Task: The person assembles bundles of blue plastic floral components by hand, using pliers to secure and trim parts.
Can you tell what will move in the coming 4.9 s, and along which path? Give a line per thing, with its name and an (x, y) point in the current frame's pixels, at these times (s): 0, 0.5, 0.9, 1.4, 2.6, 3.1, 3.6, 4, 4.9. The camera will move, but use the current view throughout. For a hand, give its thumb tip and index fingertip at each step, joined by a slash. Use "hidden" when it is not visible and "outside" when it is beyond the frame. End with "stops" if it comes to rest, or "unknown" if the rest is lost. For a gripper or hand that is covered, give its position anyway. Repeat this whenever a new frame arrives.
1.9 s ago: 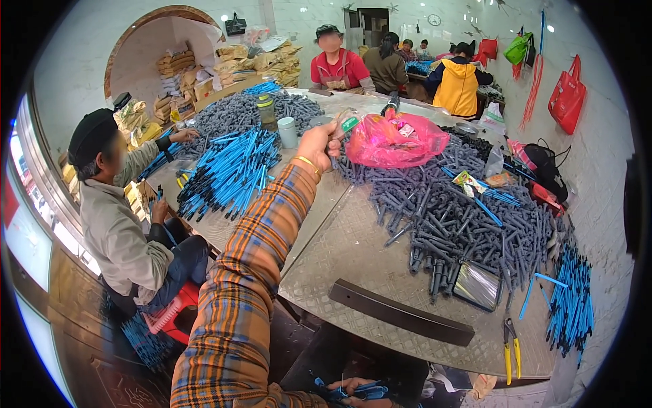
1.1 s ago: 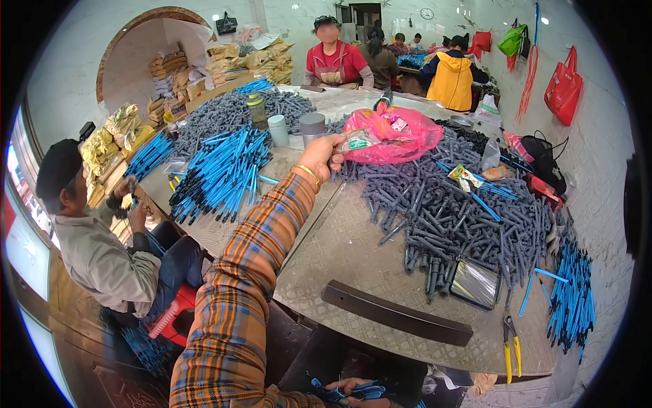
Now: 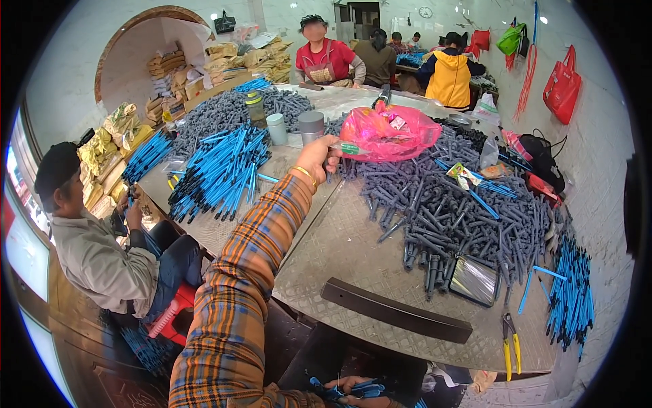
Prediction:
small clear packet with green label: (347, 149) (355, 164) (351, 184) (360, 196) hidden hidden hidden hidden hidden
grey notched plastic hub: hidden (327, 183) (323, 193) (330, 198) (333, 358) (330, 395) (332, 396) (332, 397) (336, 403)
bundle of blue ribs with black tips: (356, 390) (354, 390) (352, 390) (354, 388) (325, 403) (323, 404) (327, 403) (326, 403) outside
left hand: (335, 138)/(336, 143) (342, 149)/(344, 155) (350, 166)/(347, 172) (364, 175)/(355, 185) (327, 369)/(336, 362) (324, 392)/(336, 389) (328, 396)/(337, 393) (325, 396)/(336, 394) outside/(343, 397)
right hand: (341, 399)/(344, 393) (341, 400)/(345, 393) (338, 400)/(343, 393) (340, 398)/(345, 392) outside/(336, 404) outside/(335, 403) outside/(337, 400) outside/(335, 398) (350, 407)/(343, 399)

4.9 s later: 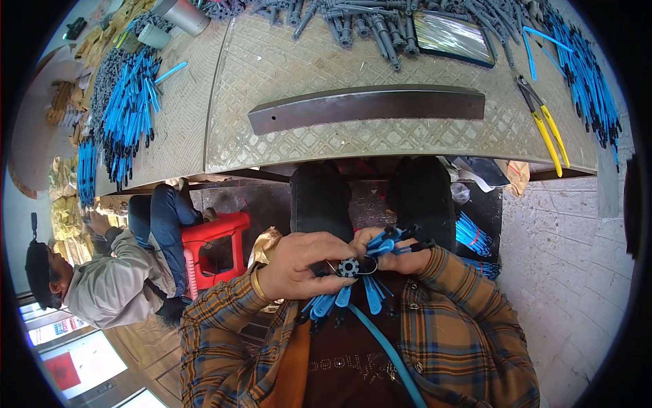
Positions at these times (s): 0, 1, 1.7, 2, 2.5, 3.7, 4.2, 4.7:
grey notched plastic hub: (348, 268) (357, 270) hidden hidden hidden (298, 207) (307, 219) (326, 224)
bundle of blue ribs with black tips: (352, 277) (361, 278) (380, 283) (386, 278) (343, 190) (300, 202) (308, 218) (323, 221)
left hand: (345, 282)/(352, 257) (353, 286)/(360, 259) (361, 306)/(397, 244) (366, 301)/(420, 238) (336, 261)/(314, 206) (295, 227)/(290, 197) (307, 237)/(304, 206) (319, 238)/(317, 210)
right hand: (371, 267)/(361, 255) (367, 278)/(365, 252) (384, 290)/(359, 270) (382, 284)/(362, 269) (343, 198)/(344, 181) (341, 248)/(315, 203) (339, 238)/(320, 209) (345, 219)/(347, 215)

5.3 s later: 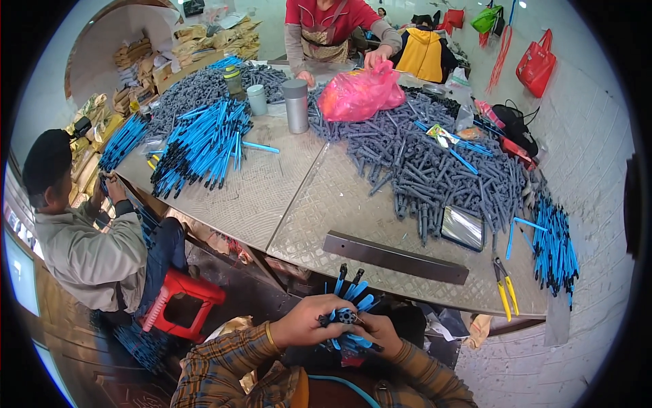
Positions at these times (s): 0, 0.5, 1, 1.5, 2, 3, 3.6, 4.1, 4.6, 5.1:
yellow-handled pliers: (504, 287) (504, 287) (504, 287) (504, 287) (504, 287) (504, 287) (480, 304) (384, 324) (380, 320) (393, 351)
left hand: (347, 329)/(352, 313) (350, 325)/(347, 311) (353, 331)/(353, 304) (355, 334)/(354, 317) (355, 329)/(351, 316) (359, 325)/(356, 312) (361, 336)/(365, 320) (358, 341)/(363, 316) (354, 336)/(361, 312) (353, 341)/(362, 319)
right hand: (348, 330)/(348, 326) (347, 326)/(352, 323) (361, 338)/(351, 314) (363, 328)/(362, 319) (366, 321)/(364, 316) (450, 298)/(452, 291) (476, 324)/(474, 316) (414, 338)/(406, 318) (407, 332)/(399, 316) (392, 357)/(382, 352)

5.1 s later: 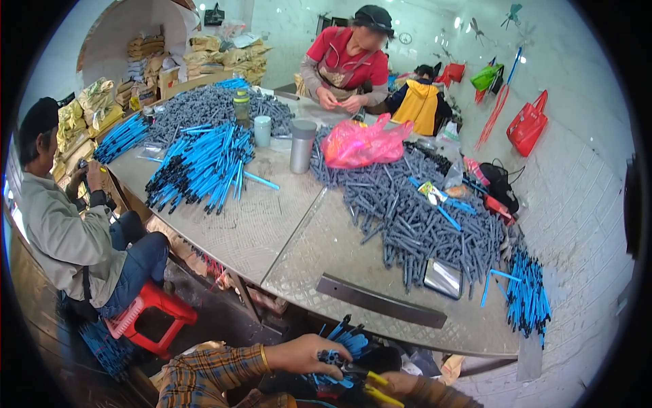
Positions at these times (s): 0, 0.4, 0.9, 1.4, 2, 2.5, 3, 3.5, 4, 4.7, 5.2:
bundle of blue ribs with black tips: (339, 354) (341, 345) (337, 353) (326, 361) (328, 365) (327, 365) (328, 361) (337, 346) (251, 237) (277, 232) (277, 232)
yellow-handled pliers: (374, 386) (371, 381) (372, 386) (363, 380) (370, 385) (370, 387) (365, 379) (367, 372) (440, 274) (380, 152) (393, 165)
left hand: (341, 375)/(349, 356) (341, 368)/(348, 352) (338, 374)/(348, 357) (336, 384)/(347, 362) (338, 385)/(351, 365) (336, 386)/(349, 367) (335, 383)/(346, 365) (340, 372)/(346, 354) (270, 214)/(266, 192) (237, 249)/(232, 221) (233, 242)/(232, 235)
right hand: (374, 391)/(362, 387) (372, 391)/(367, 376) (378, 398)/(365, 378) (378, 402)/(369, 376) (384, 394)/(373, 398) (380, 394)/(370, 398) (373, 392)/(364, 395) (372, 389)/(377, 378) (442, 290)/(441, 282) (387, 161)/(382, 152) (393, 177)/(393, 165)

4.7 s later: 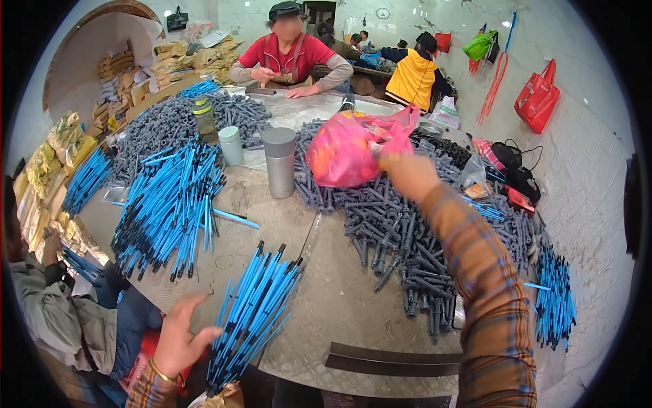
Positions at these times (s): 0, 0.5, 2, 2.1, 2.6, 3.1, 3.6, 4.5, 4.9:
yellow-handled pliers: (385, 159) (404, 176) (508, 370) (504, 365) (512, 360) stops
loose bunch of blue hinged ribs: hidden hidden hidden hidden hidden (550, 296) (533, 299) outside outside
left hand: (218, 330)/(204, 298) (214, 313)/(213, 301) (228, 367)/(214, 339) (220, 360)/(212, 332) (230, 346)/(219, 327) (292, 369)/(289, 356) (442, 365)/(451, 351) outside outside
right hand: (396, 171)/(388, 158) (406, 193)/(404, 175) (504, 380)/(513, 365) (501, 380)/(511, 365) (531, 311)/(536, 305) (551, 303)/(552, 303) (538, 343)/(532, 350) outside (528, 360)/(534, 352)

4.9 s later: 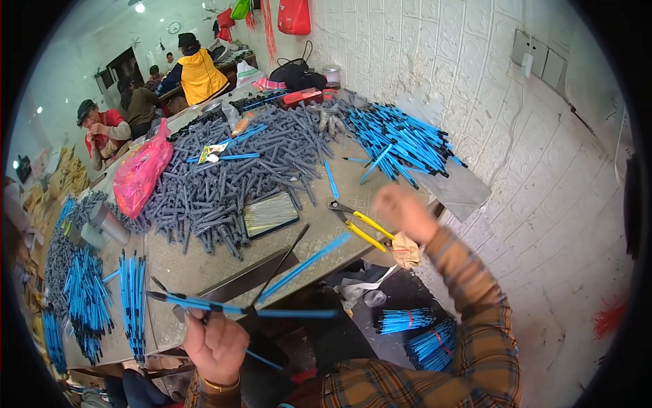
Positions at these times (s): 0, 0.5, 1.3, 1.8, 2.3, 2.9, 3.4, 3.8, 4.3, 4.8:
loose bunch of blue hinged ribs: (234, 307) (248, 338) (242, 292) (237, 330) (241, 307) (265, 281) (254, 311) (247, 324) (250, 283) (247, 282)
left hand: (185, 313)/(195, 308) (223, 345)/(238, 335) (206, 280)/(203, 268) (214, 334)/(227, 324) (233, 300)/(242, 273) (260, 274)/(254, 259) (234, 307)/(237, 293) (239, 313)/(253, 297) (226, 263)/(223, 245) (244, 266)/(234, 257)
right hand: (387, 210)/(388, 199) (417, 156)/(419, 149) (343, 297)/(335, 280) (432, 169)/(435, 165) (442, 170)/(448, 168) (365, 300)/(364, 303) (410, 191)/(412, 188) (411, 164)/(415, 164) (377, 274)/(367, 289) (357, 299)/(353, 297)

